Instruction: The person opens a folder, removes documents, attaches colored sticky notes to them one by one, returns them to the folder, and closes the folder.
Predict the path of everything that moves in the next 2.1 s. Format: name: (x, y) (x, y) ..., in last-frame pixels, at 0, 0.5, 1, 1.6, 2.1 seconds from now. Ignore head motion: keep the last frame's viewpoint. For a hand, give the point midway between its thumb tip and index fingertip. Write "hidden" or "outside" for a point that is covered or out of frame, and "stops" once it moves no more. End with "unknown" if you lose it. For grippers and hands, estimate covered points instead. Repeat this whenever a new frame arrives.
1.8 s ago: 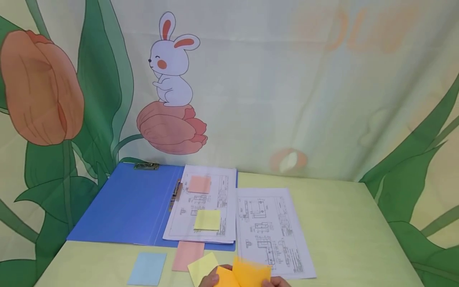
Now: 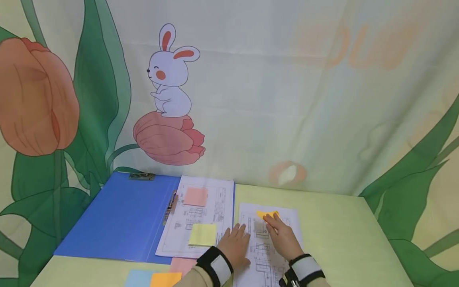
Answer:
orange sticky note: (267, 214) (258, 222) (259, 224) stops
right hand: (256, 212) (246, 220) stops

